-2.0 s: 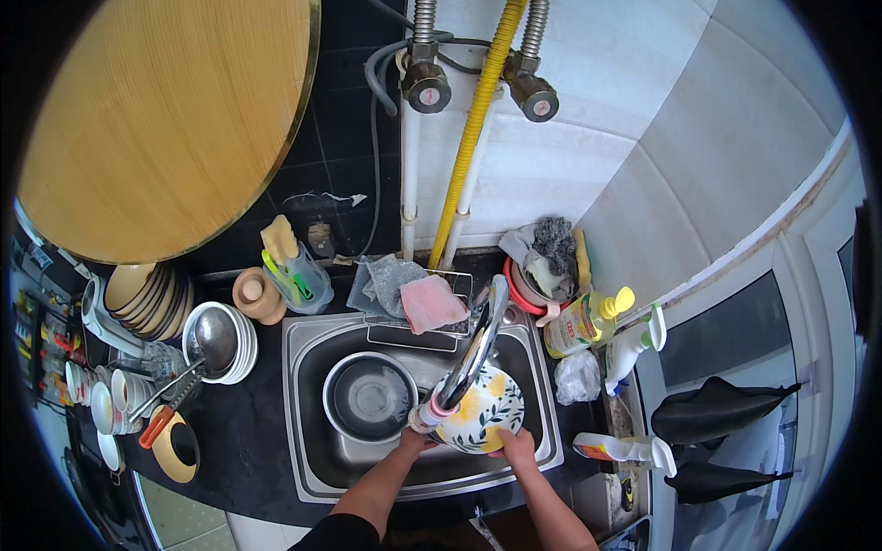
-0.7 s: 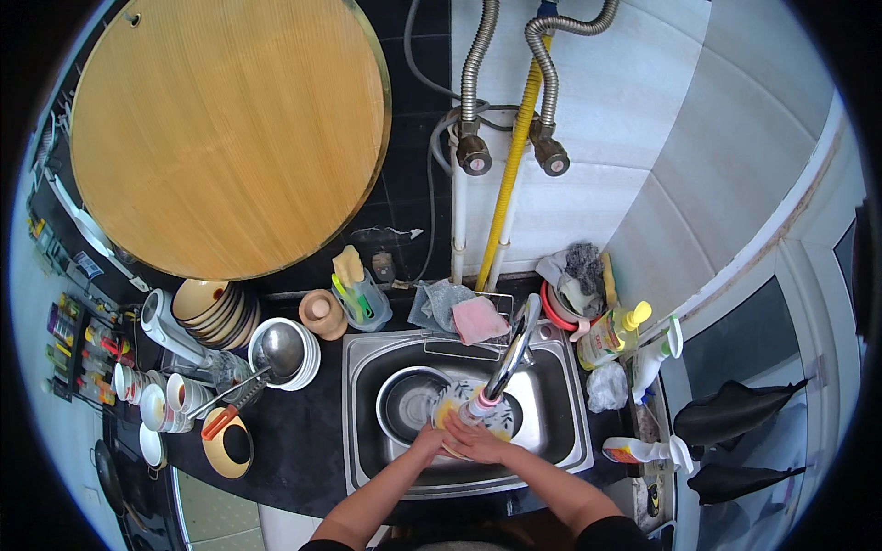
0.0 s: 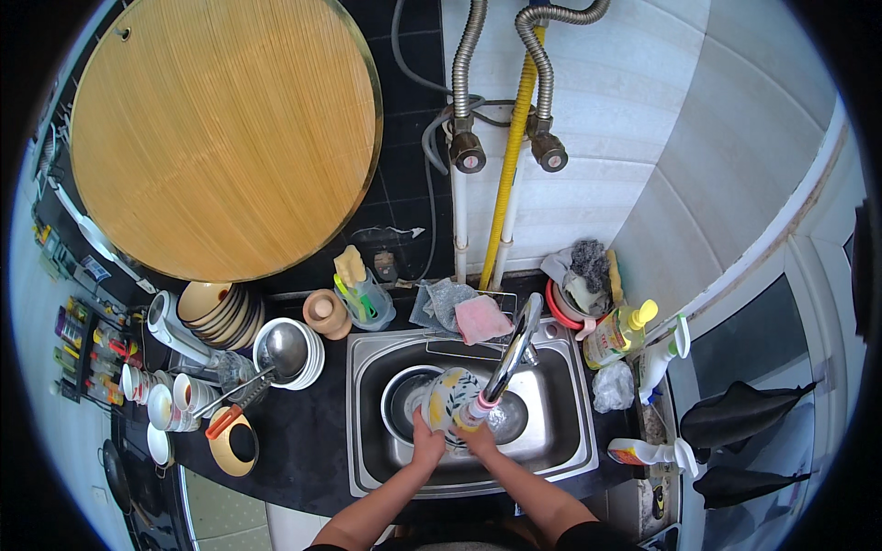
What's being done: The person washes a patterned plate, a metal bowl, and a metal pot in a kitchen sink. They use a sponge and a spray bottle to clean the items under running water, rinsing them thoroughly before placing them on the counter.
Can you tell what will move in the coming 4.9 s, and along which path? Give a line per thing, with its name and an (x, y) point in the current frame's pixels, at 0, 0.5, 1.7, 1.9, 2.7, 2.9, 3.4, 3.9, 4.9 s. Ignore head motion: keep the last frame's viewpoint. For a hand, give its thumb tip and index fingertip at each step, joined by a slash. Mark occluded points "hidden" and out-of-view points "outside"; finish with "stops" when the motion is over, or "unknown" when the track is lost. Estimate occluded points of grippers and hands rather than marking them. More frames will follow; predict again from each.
plate with yellow flower and leaf pattern: (456, 405) (467, 411) (477, 419) (466, 419) (473, 420) (463, 420) (473, 431) (461, 419) (451, 406)
left hand: (435, 429)/(422, 403) (445, 415)/(421, 391) (471, 451)/(476, 437) (468, 433)/(469, 421) (466, 441)/(467, 426) (461, 443)/(463, 427) (451, 449)/(457, 439) (467, 424)/(463, 411) (438, 405)/(440, 395)
right hand: (459, 425)/(472, 417) (495, 417)/(498, 412) (502, 407)/(506, 398) (461, 421)/(465, 398) (488, 388)/(485, 384) (459, 411)/(472, 383) (492, 391)/(486, 401) (469, 401)/(477, 383) (474, 412)/(478, 406)

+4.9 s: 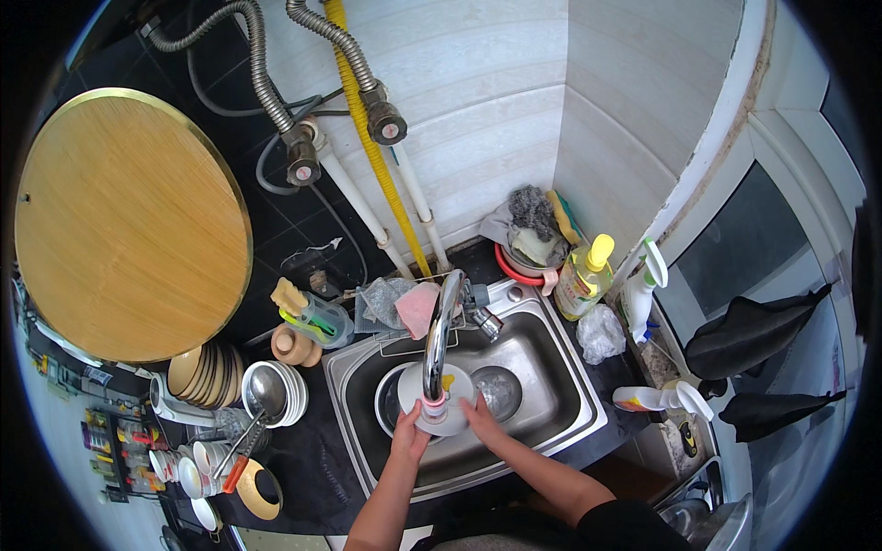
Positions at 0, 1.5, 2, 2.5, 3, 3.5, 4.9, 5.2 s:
plate with yellow flower and leaf pattern: (437, 398) (459, 409) (461, 409) (455, 408) (447, 412) (450, 409) (436, 391) (445, 397)
left hand: (419, 402)/(421, 391) (440, 381)/(437, 368) (451, 399)/(443, 382) (454, 427)/(450, 410) (457, 433)/(454, 421) (438, 429)/(436, 409) (413, 403)/(413, 402) (426, 413)/(426, 410)
right hand: (463, 398)/(469, 389) (467, 403)/(461, 402) (468, 398)/(463, 403) (466, 379)/(468, 370) (452, 377)/(454, 363) (474, 370)/(457, 381) (440, 390)/(440, 384) (442, 439)/(443, 428)

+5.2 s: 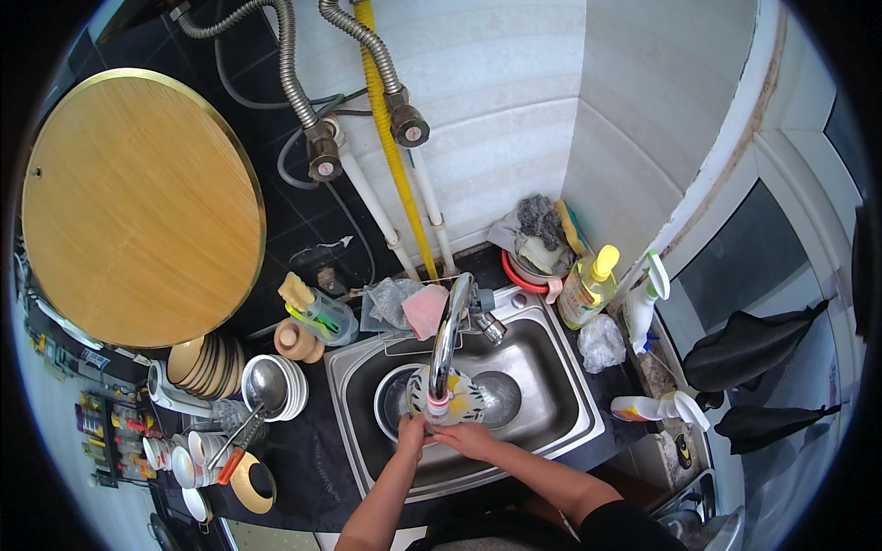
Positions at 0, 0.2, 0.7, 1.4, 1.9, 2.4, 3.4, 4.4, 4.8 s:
plate with yellow flower and leaf pattern: (445, 399) (454, 406) (468, 408) (471, 415) (493, 405) (473, 392) (382, 433) (231, 483) (200, 504)
left hand: (425, 415)/(426, 412) (432, 424)/(434, 411) (443, 423)/(443, 408) (440, 421)/(447, 419) (465, 409)/(464, 397) (449, 415)/(448, 402) (337, 455)/(334, 431) (213, 502)/(213, 490) (181, 518)/(197, 513)
right hand: (440, 441)/(442, 430) (464, 420)/(464, 399) (481, 388)/(496, 364) (500, 405)/(503, 406) (515, 402)/(514, 392) (502, 395)/(501, 389) (427, 415)/(422, 403) (252, 469)/(258, 464) (217, 496)/(221, 496)

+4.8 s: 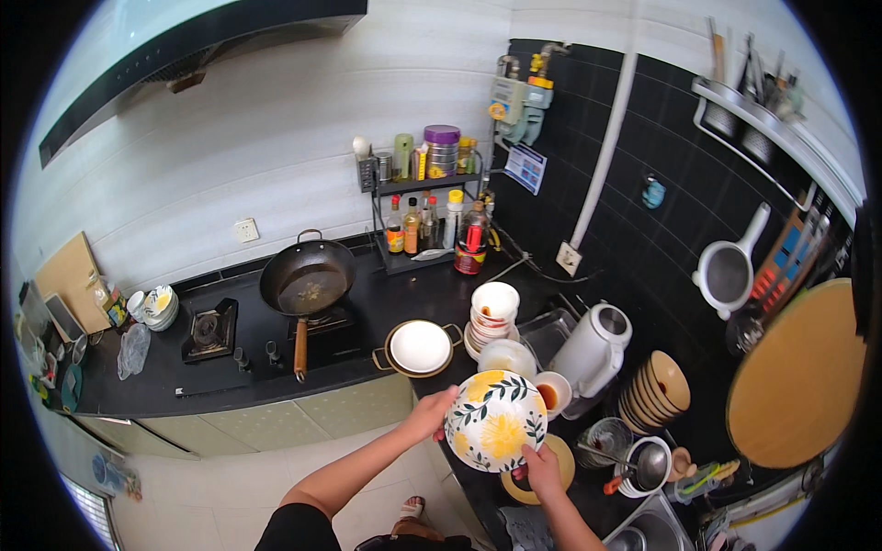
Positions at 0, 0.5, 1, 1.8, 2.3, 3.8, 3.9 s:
plate with yellow flower and leaf pattern: (495, 420) (451, 379) (449, 378) (425, 352) (435, 370) hidden hidden
plain white bowl: (419, 346) (420, 348) (423, 350) (383, 324) (411, 343) (424, 350) (424, 350)
left hand: (456, 390)/(463, 405) (405, 363)/(391, 359) (402, 354)/(395, 353) (365, 340)/(360, 342) (390, 354)/(386, 356) (599, 460)/(615, 431) (609, 474)/(626, 444)
right hand: (525, 447)/(520, 447) (473, 403)/(468, 407) (469, 402)/(464, 406) (436, 370)/(434, 375) (438, 378)/(440, 389) (636, 525)/(636, 515) (638, 534)/(638, 524)

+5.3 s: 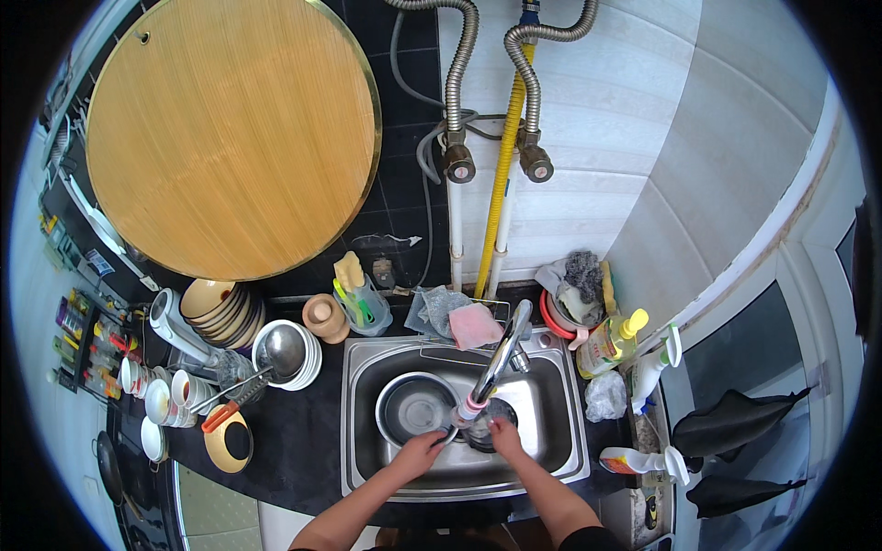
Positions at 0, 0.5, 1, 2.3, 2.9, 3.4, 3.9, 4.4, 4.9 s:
small stainless steel bowl: (487, 424) (480, 420) (483, 417) (465, 418) (470, 426) (463, 427) (460, 411) (475, 417) (486, 417)
left hand: (443, 448)/(445, 435) (482, 402)/(482, 381) (474, 418)/(464, 389) (469, 435)/(470, 426) (466, 446)/(469, 435) (460, 432)/(462, 418) (447, 404)/(451, 401) (439, 399)/(447, 398) (468, 408)/(458, 393)
right hand: (489, 424)/(491, 422) (491, 411)/(482, 412) (514, 419)/(503, 412) (463, 413)/(462, 400) (467, 404)/(469, 393) (463, 408)/(462, 402) (463, 423)/(465, 404) (510, 413)/(499, 409) (502, 417)/(493, 414)

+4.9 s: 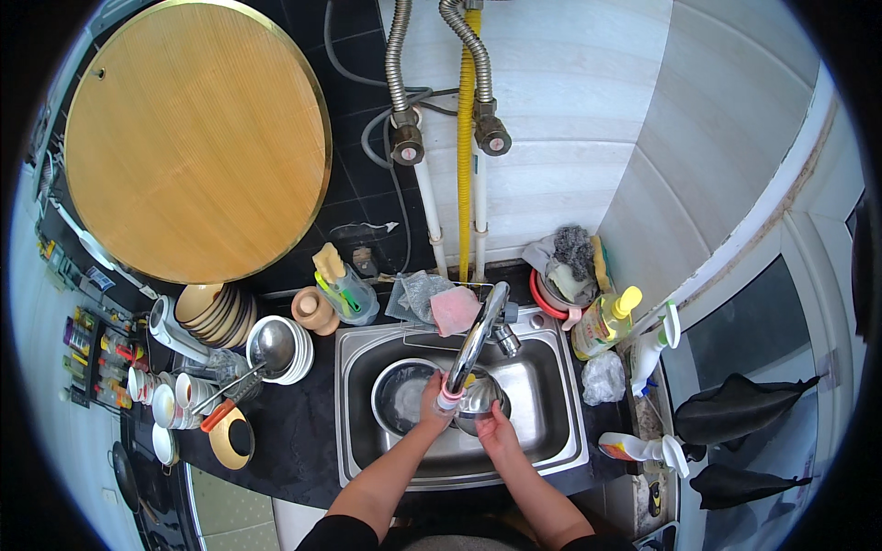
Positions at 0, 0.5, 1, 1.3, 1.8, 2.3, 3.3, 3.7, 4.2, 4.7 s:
small stainless steel bowl: (477, 404) (478, 400) (479, 401) (476, 399) (479, 402) (457, 410) (449, 407) (445, 405) (449, 411) (480, 401)
left hand: (461, 394)/(450, 379) (473, 402)/(462, 380) (473, 406)/(466, 384) (461, 397)/(451, 379) (474, 402)/(468, 388) (432, 384)/(438, 387) (452, 432)/(452, 421) (437, 418)/(437, 406) (429, 419)/(433, 403) (451, 387)/(453, 382)
right hand: (497, 402)/(487, 399) (499, 397)/(489, 394) (496, 399)/(487, 396) (499, 399)/(491, 396) (491, 404)/(488, 400) (493, 397)/(479, 396) (452, 396)/(455, 387) (475, 387)/(463, 385) (482, 385)/(465, 388) (521, 391)/(500, 388)

